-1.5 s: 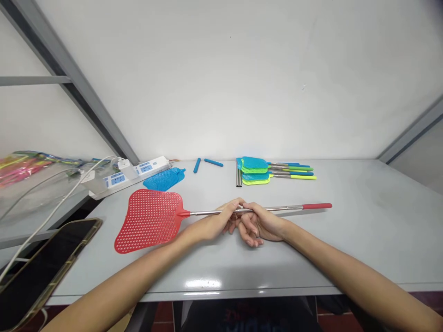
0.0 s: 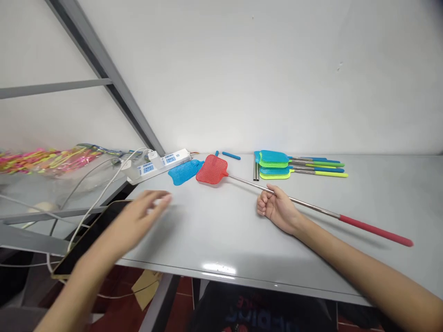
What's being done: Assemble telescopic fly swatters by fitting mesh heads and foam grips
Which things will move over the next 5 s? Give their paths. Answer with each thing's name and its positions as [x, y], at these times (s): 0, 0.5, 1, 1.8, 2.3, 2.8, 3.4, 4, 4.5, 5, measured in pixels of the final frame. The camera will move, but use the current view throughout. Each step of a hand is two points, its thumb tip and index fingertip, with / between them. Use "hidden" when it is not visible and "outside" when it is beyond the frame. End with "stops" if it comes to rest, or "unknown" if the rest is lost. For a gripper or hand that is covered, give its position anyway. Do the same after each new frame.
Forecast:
left hand: [169, 205]/[172, 201] [110, 201]/[114, 206] [93, 210]/[108, 211] [229, 168]/[240, 173] [223, 171]/[233, 174] [207, 171]/[220, 170] [210, 177]/[224, 177] [213, 184]/[229, 185] [214, 186]/[232, 188] [216, 187]/[238, 189]
right hand: [268, 185]/[270, 201] [267, 185]/[269, 200] [267, 186]/[269, 200] [269, 188]/[274, 204] [268, 190]/[278, 211] [269, 189]/[279, 209] [269, 193]/[280, 213] stops

